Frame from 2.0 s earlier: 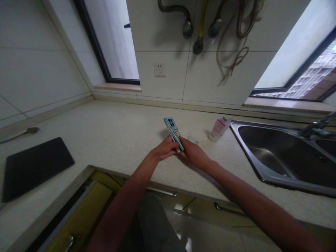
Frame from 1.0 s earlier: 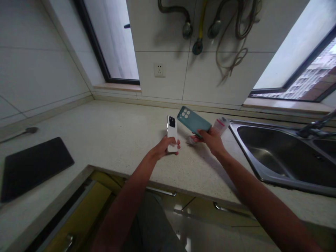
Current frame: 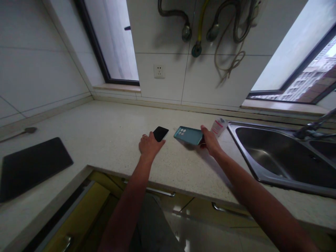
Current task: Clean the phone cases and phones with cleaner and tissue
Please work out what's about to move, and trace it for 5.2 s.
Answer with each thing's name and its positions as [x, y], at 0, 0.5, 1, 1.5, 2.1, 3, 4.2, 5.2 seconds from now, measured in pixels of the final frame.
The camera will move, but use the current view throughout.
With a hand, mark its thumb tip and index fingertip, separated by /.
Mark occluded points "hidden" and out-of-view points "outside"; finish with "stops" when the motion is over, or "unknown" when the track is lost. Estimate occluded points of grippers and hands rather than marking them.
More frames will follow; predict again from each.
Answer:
teal cartoon phone case: [188, 136] [183, 151] stops
white tissue: [191, 142] [191, 142] [191, 142] [193, 144] [201, 134] [206, 149] stops
clear cleaner tube with pink label: [218, 128] [218, 128] [218, 128] [218, 128] [218, 128] [218, 128] [221, 128] [184, 137]
left hand: [164, 140]/[153, 136] [165, 141]/[152, 136] [163, 141]/[151, 134] [163, 141]/[151, 135] [163, 139]/[152, 135] [173, 150]/[179, 148] [176, 145]/[180, 144] [166, 132]/[170, 132]
right hand: [201, 127]/[197, 136] [187, 144]/[188, 144] [196, 146]/[194, 143] [194, 145]/[192, 146] [202, 134]/[203, 134] [212, 128]/[211, 131] [214, 126]/[215, 127] [188, 136]/[185, 136]

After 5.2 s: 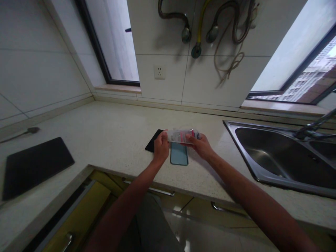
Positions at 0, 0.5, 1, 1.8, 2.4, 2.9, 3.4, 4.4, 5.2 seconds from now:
white tissue: [206, 149] [206, 149] [206, 149] [202, 134] [194, 140] [193, 140] [190, 138] [188, 141] hidden
clear cleaner tube with pink label: [183, 137] [184, 135] [215, 117] [228, 128] [225, 117] [211, 123] [214, 122] [218, 123] [212, 124]
right hand: [187, 135]/[185, 136] [191, 131]/[189, 132] [227, 116]/[221, 116] [240, 120]/[233, 118] [217, 120]/[223, 112] [204, 127]/[210, 120] [207, 125]/[215, 118] [222, 117]/[224, 117] [204, 126]/[209, 121]

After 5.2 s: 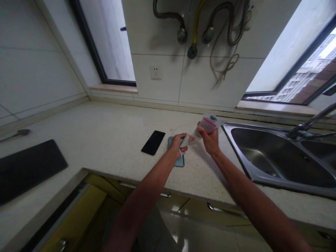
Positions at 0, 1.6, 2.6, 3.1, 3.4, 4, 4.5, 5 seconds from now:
teal cartoon phone case: [178, 155] [178, 155] [178, 155] [180, 149] [181, 144] [178, 142] [184, 147] [181, 145]
white tissue: hidden [184, 144] [196, 137] [196, 138] [193, 138] [193, 137] [194, 128] [180, 142]
clear cleaner tube with pink label: [207, 126] [214, 130] stops

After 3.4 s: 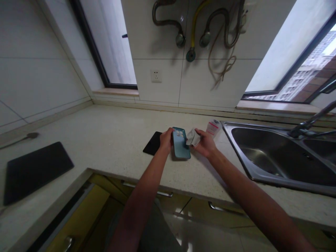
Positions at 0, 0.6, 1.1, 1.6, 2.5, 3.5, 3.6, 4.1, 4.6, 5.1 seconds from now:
teal cartoon phone case: [181, 143] [178, 142] [183, 146] [180, 145] [174, 141] [182, 148] [182, 148] [183, 152] [180, 146] [175, 142]
white tissue: [193, 138] [193, 137] [194, 128] [180, 142] [178, 140] [187, 136] [185, 136] [182, 136] [178, 143] [184, 155]
left hand: [174, 130]/[173, 133] [170, 128]/[182, 128] [177, 128]/[189, 131] [171, 127]/[182, 131] [162, 128]/[174, 128] [176, 128]/[187, 129] [176, 128]/[188, 130] [180, 130]/[190, 133] [173, 127]/[183, 131] [165, 127]/[176, 129]
right hand: [195, 130]/[194, 131] [194, 130]/[192, 129] [194, 131]/[190, 129] [178, 150]/[172, 144] [179, 154]/[177, 144] [187, 138]/[185, 138] [188, 135]/[187, 136] [184, 142]/[179, 139] [179, 147]/[173, 147] [187, 158]/[182, 159]

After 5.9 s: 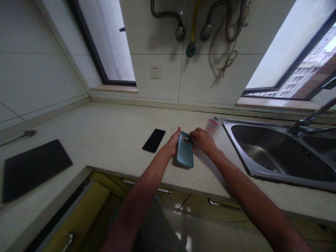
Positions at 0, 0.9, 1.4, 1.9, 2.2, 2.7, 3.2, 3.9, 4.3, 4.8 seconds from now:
teal cartoon phone case: [185, 149] [185, 151] [180, 142] [179, 146] [179, 146] [185, 142] [183, 142] [181, 145] [182, 147] [183, 154]
white tissue: [189, 137] [182, 134] [178, 155] [188, 146] [190, 137] [193, 133] [189, 133] [183, 133] [177, 141] [181, 136]
left hand: [181, 128]/[189, 134] [179, 127]/[191, 134] [170, 124]/[184, 129] [173, 125]/[184, 132] [177, 123]/[182, 133] [184, 132]/[182, 130] [181, 133]/[182, 127] [175, 125]/[181, 128] [177, 124]/[185, 129] [180, 126]/[191, 134]
right hand: [191, 136]/[189, 137] [184, 139]/[178, 137] [181, 159]/[179, 160] [189, 145]/[186, 146] [193, 130]/[195, 131] [192, 132]/[191, 133] unknown

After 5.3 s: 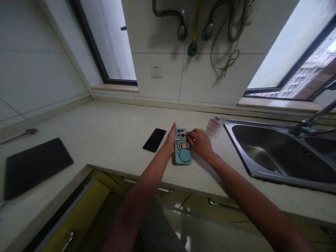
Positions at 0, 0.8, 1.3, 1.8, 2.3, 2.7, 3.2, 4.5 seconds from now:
teal cartoon phone case: [182, 146] [178, 139] [177, 141] [176, 140] [185, 147] [190, 150] [192, 151] [173, 136]
white tissue: [187, 134] [173, 151] [182, 148] [174, 151] [180, 141] [187, 132] [194, 129] [185, 155]
left hand: [176, 123]/[187, 128] [168, 124]/[179, 127] [166, 127]/[178, 126] [166, 127]/[180, 128] [173, 124]/[184, 130] [180, 126]/[194, 132] [196, 134]/[198, 135] [165, 124]/[170, 127]
right hand: [188, 136]/[185, 135] [179, 159]/[173, 160] [187, 157]/[189, 156] [177, 160]/[179, 160] [178, 143]/[182, 144] [185, 134]/[189, 137] [194, 128]/[195, 129] [180, 149]/[177, 145]

